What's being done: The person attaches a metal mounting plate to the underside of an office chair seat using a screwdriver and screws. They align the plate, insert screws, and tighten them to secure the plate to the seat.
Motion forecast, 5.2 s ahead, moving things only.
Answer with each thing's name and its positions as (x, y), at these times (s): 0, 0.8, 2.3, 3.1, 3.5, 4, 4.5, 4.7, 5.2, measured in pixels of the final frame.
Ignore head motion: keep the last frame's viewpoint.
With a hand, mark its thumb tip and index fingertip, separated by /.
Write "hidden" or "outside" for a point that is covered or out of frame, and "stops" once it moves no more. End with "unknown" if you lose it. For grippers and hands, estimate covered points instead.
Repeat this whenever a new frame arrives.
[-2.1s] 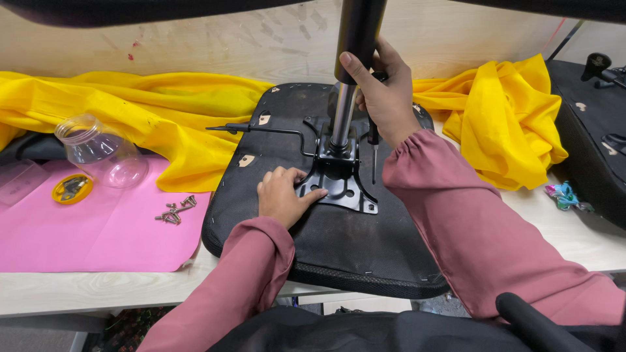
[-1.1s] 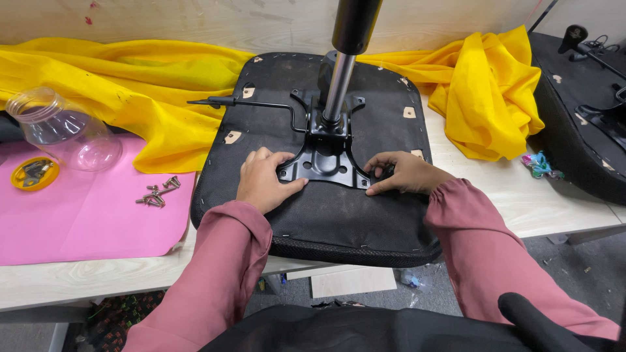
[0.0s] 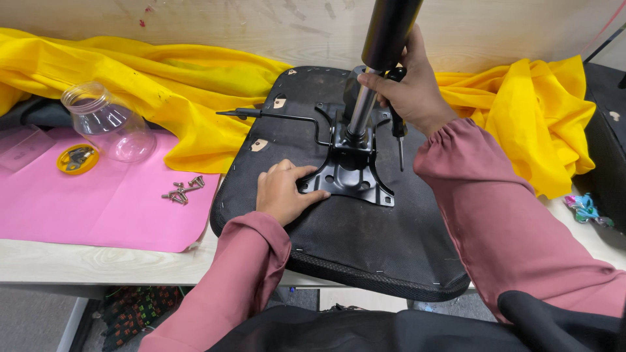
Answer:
black-handled screwdriver: (398, 122) (409, 130) (443, 208) (444, 217) (441, 217) (438, 217) (405, 198) stops
left hand: (328, 196)/(314, 172) (316, 195)/(317, 169) (325, 200)/(316, 173) (313, 196)/(315, 168) stops
right hand: (362, 79)/(391, 25) (363, 79)/(397, 30) (394, 194)/(391, 191) (396, 209)/(388, 190) (395, 210)/(389, 194) (385, 218)/(388, 195) stops

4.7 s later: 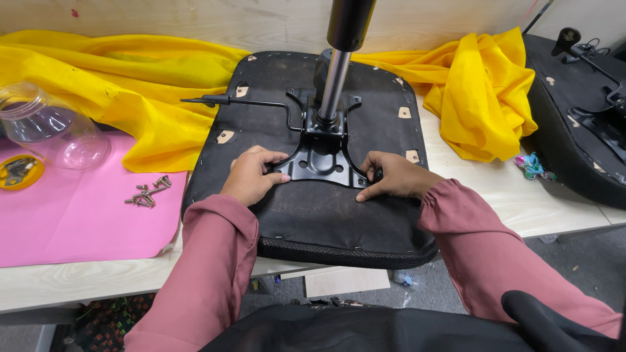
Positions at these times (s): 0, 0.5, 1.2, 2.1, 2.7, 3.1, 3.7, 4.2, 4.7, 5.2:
left hand: (287, 181)/(286, 156) (286, 180)/(285, 156) (288, 183)/(286, 159) (307, 184)/(284, 161) (308, 182)/(284, 160) stops
right hand: (361, 201)/(364, 175) (360, 197)/(362, 176) (361, 191)/(361, 177) (355, 205)/(366, 177) (357, 192)/(364, 175) (357, 193)/(363, 175) (358, 195)/(365, 174) (357, 197)/(366, 175) (368, 190)/(361, 173) (368, 189)/(361, 173)

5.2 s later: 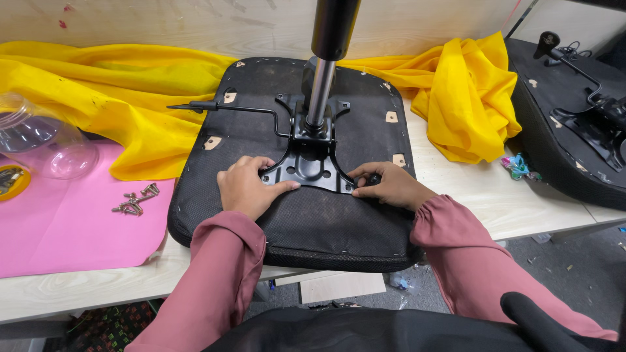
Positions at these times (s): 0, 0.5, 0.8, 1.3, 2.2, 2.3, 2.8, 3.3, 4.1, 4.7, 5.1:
black metal mounting plate with chair column: (312, 140) (313, 140) (310, 140) (306, 144) (305, 146) (305, 145) (298, 144) (289, 143) (288, 143) (293, 145) (298, 144)
black-handled screwdriver: (374, 180) (369, 177) (363, 161) (350, 125) (351, 121) (350, 121) (348, 122) (338, 125) (333, 129) (364, 171) (357, 162)
left hand: (297, 187)/(270, 166) (299, 187)/(271, 166) (279, 169)/(255, 161) (272, 184)/(258, 175) (273, 185)/(256, 176) (272, 184)/(255, 176) (270, 184)/(253, 174) (266, 183)/(248, 173) (259, 175)/(249, 175) (264, 179)/(246, 172) (278, 192)/(244, 174)
right hand: (354, 195)/(348, 179) (345, 187)/(351, 177) (318, 151)/(324, 119) (327, 40)/(363, 6) (320, 42)/(333, 12) (319, 41)/(331, 12) (315, 40)/(329, 14) (308, 42)/(328, 16) (314, 56)/(363, 37) (321, 146)/(334, 142) (322, 122)/(350, 116)

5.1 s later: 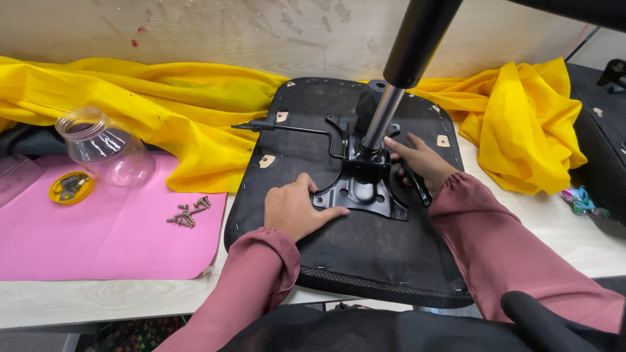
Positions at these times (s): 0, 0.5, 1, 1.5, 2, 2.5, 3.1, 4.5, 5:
black-handled screwdriver: (418, 184) (420, 176) (420, 177) hidden hidden hidden hidden (403, 179) (382, 167)
left hand: (346, 213)/(310, 192) (346, 214)/(311, 191) (346, 212)/(310, 191) (327, 192)/(313, 184) (275, 177)/(269, 178) (198, 217)/(188, 207) (213, 202)/(204, 196) (327, 187)/(324, 179) (328, 194)/(327, 183)
right hand: (387, 142)/(410, 136) (386, 137)/(394, 133) (386, 140)/(402, 134) (386, 149)/(407, 172) (339, 167)/(365, 176) (318, 205)/(329, 199) (316, 216)/(330, 211) (371, 134)/(375, 142) (385, 124)/(396, 115)

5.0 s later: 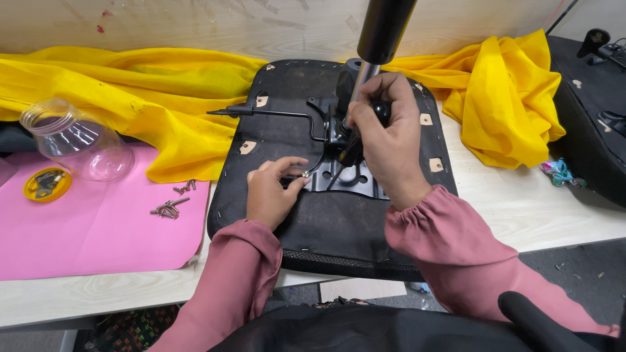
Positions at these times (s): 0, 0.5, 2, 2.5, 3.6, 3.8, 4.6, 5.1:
black-handled screwdriver: (354, 149) (353, 150) (346, 148) (334, 137) (316, 136) (316, 138) (308, 141) (333, 137)
left hand: (308, 180)/(306, 169) (308, 184)/(304, 178) (304, 185)/(301, 179) (306, 182)/(303, 179) (310, 184)/(304, 176) (314, 185)/(304, 179) (307, 172)/(300, 166) (294, 163)/(295, 156)
right hand: (355, 104)/(365, 94) (352, 118)/(363, 109) (349, 116)/(363, 100) (343, 111)/(357, 88) (310, 103)/(319, 90) (308, 106)/(319, 95) (303, 122)/(314, 108) (366, 100)/(370, 98)

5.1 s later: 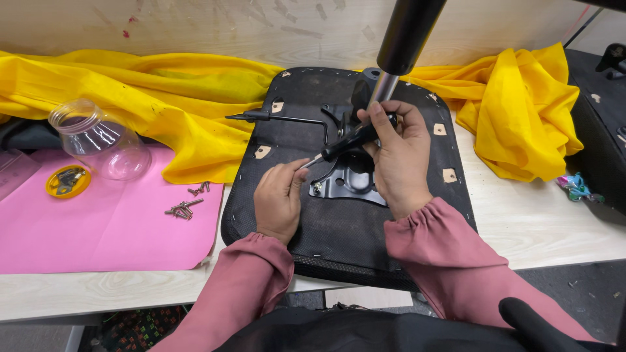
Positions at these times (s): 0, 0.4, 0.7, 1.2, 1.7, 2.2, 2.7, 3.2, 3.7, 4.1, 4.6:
black-handled screwdriver: (344, 145) (341, 150) (345, 148) (345, 132) (348, 126) (350, 134) (349, 142) (344, 141) (349, 141) (353, 139) (352, 144)
left hand: (305, 170)/(305, 162) (280, 142)/(283, 145) (271, 147)/(290, 144) (276, 153)/(294, 165) (294, 179)/(303, 161) (291, 184)/(310, 175) (298, 183)/(315, 179) stops
right hand: (378, 109)/(382, 107) (393, 130)/(390, 135) (391, 134)/(397, 124) (389, 106)/(397, 93) (371, 99)/(381, 74) (365, 109)/(376, 78) (356, 110)/(370, 85) (353, 108)/(371, 73) (359, 108)/(375, 87) (366, 109)/(383, 85) (360, 118)/(376, 95)

